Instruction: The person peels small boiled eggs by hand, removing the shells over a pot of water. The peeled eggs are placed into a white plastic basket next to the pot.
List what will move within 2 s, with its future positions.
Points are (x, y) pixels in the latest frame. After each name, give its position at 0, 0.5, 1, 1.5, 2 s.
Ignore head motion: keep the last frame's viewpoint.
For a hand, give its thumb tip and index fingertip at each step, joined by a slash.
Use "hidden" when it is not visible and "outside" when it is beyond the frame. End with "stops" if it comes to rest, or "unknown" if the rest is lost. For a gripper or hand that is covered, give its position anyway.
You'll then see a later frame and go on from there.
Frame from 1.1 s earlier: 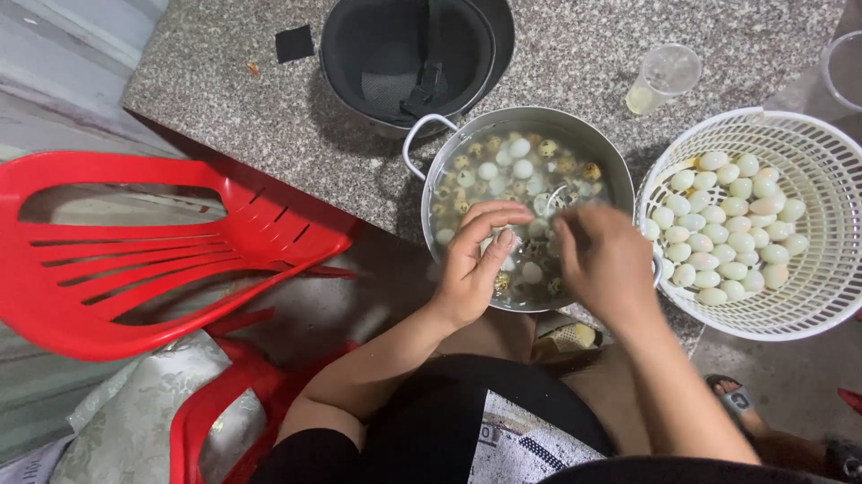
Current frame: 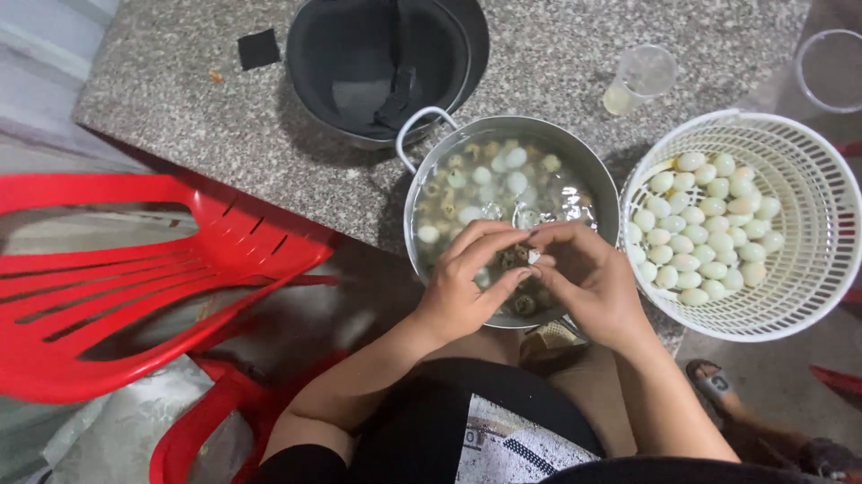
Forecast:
small speckled quail egg: (523, 255) (507, 252) (502, 254) (503, 249) hidden
left hand: (524, 267)/(527, 231) (508, 261)/(511, 232) (492, 263)/(520, 239) (506, 256)/(515, 251) (500, 243)/(505, 243)
right hand: (531, 265)/(532, 236) (548, 253)/(550, 242) (575, 195)/(569, 179) (559, 189)/(561, 180) (529, 302)/(535, 280)

